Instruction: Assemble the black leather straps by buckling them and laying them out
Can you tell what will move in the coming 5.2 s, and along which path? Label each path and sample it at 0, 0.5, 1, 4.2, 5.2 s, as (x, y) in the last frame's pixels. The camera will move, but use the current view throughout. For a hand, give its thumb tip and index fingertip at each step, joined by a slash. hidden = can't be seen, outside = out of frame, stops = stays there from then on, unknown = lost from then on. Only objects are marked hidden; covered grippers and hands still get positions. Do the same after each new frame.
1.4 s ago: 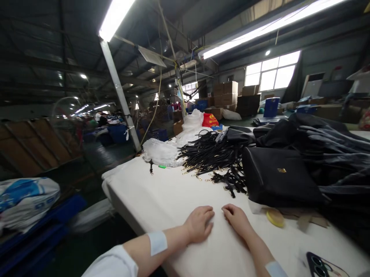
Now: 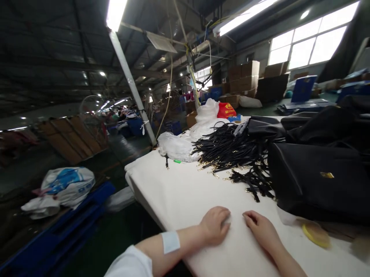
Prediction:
long black leather strap: hidden hidden (234, 186) (259, 230) (301, 267)
left hand: (228, 225)/(230, 213) (221, 169)/(218, 167) (238, 202)/(240, 208) (231, 219)/(226, 227) (241, 225)/(236, 230)
right hand: (245, 217)/(242, 220) (245, 217)/(243, 220) (238, 209)/(235, 209) (342, 153)/(345, 151) (259, 216)/(249, 226)

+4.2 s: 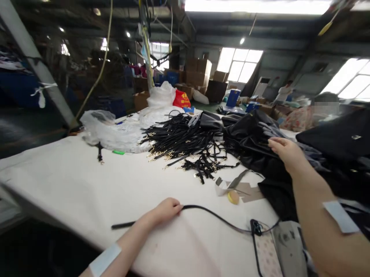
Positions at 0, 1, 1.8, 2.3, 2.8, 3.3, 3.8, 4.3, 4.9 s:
long black leather strap: (205, 209) (229, 226) (223, 209) (219, 200) (217, 199) (208, 201) (206, 207) (214, 228) (214, 227)
short black buckle strap: hidden hidden hidden (194, 182) (169, 212) (154, 216) (179, 213) (181, 213) (181, 218)
left hand: (183, 208)/(178, 217) (191, 210)/(187, 216) (202, 166)/(198, 175) (188, 188)/(186, 190) (190, 227)/(191, 215) (191, 193)/(192, 196) (190, 194)/(196, 191) (191, 192)/(194, 191) (193, 191)/(198, 193)
right hand: (256, 146)/(256, 145) (206, 199)/(197, 208) unknown

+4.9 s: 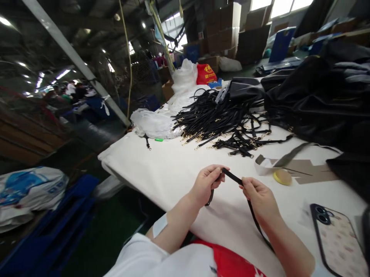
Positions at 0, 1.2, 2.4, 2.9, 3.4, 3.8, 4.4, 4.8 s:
long black leather strap: (250, 204) (278, 244) (277, 243) (276, 246) (276, 245) (271, 244) (279, 248) (281, 251)
short black buckle strap: (212, 192) (234, 193) (244, 195) (242, 194) (242, 194) stops
left hand: (221, 168)/(229, 170) (246, 197)/(246, 198) (250, 198)/(256, 195) (249, 197)/(256, 192) (250, 198)/(256, 192) (250, 202)/(261, 199) (263, 208)/(260, 195) (268, 210)/(263, 201)
right hand: (243, 179)/(242, 189) (283, 189)/(263, 183) (275, 197)/(265, 207) (282, 195)/(273, 195) (281, 195)/(272, 192) (273, 198)/(263, 199) (307, 201)/(289, 187) (277, 201)/(277, 213)

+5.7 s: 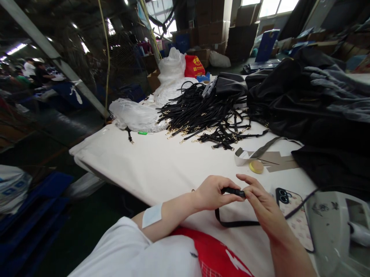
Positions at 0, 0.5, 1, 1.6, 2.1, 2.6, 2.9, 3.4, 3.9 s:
long black leather strap: (243, 224) (243, 224) (242, 223) (243, 224) (243, 224) (244, 225) (242, 225) (247, 234) (237, 251)
short black buckle strap: (224, 190) (227, 188) (228, 189) (229, 190) (227, 190) (228, 188) (229, 188) (214, 176) (213, 187)
left hand: (244, 202)/(242, 193) (247, 199)/(243, 189) (249, 199)/(242, 190) (250, 200)/(243, 191) (247, 201)/(240, 192) (244, 195)/(237, 187) (246, 192)/(232, 196) (216, 168)/(211, 177) (219, 199)/(220, 191)
right hand: (245, 192)/(241, 199) (246, 189)/(242, 197) (245, 188)/(243, 192) (245, 191)/(245, 193) (243, 192)/(243, 194) (240, 196)/(240, 186) (241, 194)/(239, 189) (247, 193)/(248, 189) (239, 187)/(231, 192)

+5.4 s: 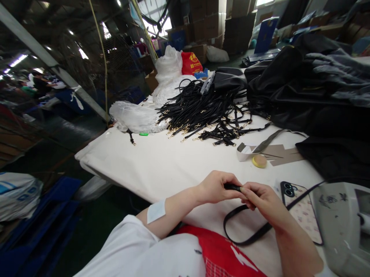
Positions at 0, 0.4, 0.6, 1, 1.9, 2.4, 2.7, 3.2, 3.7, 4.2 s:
long black leather strap: (243, 243) (243, 244) (245, 244) (252, 241) (261, 250) (259, 248) (262, 237) (210, 171) (221, 170) (201, 164)
short black buckle strap: (228, 186) (228, 187) (225, 178) (206, 169) (218, 181) (218, 180) (199, 164) (144, 152) stops
left hand: (245, 198)/(241, 190) (245, 200)/(240, 192) (239, 187)/(234, 180) (208, 173)/(204, 170) (224, 185)/(214, 185) (227, 184)/(216, 185) (204, 160)/(193, 167) (152, 150)/(149, 155) (207, 164)/(205, 154) (226, 182)/(226, 170)
right hand: (241, 187)/(243, 200) (239, 189)/(246, 202) (243, 185)/(237, 194) (242, 190)/(238, 189) (247, 193)/(241, 197) (245, 191)/(242, 195) (238, 197)/(233, 195) (239, 182)/(236, 182) (258, 182)/(259, 175) (349, 253)/outside

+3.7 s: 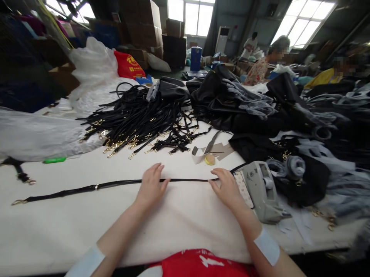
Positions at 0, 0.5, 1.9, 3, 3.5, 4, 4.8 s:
long black leather strap: (182, 180) (160, 180) (180, 188) (174, 193) (182, 194) (186, 190) (193, 189)
grey tape dispenser: (261, 192) (262, 190) hidden (225, 152) stops
phone in patterned case: (243, 189) (243, 189) (243, 189) (243, 215) (242, 213) (234, 197) (234, 197)
left hand: (166, 178)/(163, 167) (188, 189)/(186, 177) (244, 192)/(238, 173) (231, 199)/(229, 188) (205, 207)/(202, 184) (142, 196)/(135, 183) (100, 188)/(86, 182)
right hand: (213, 180)/(213, 173) (267, 207)/(286, 200) unknown

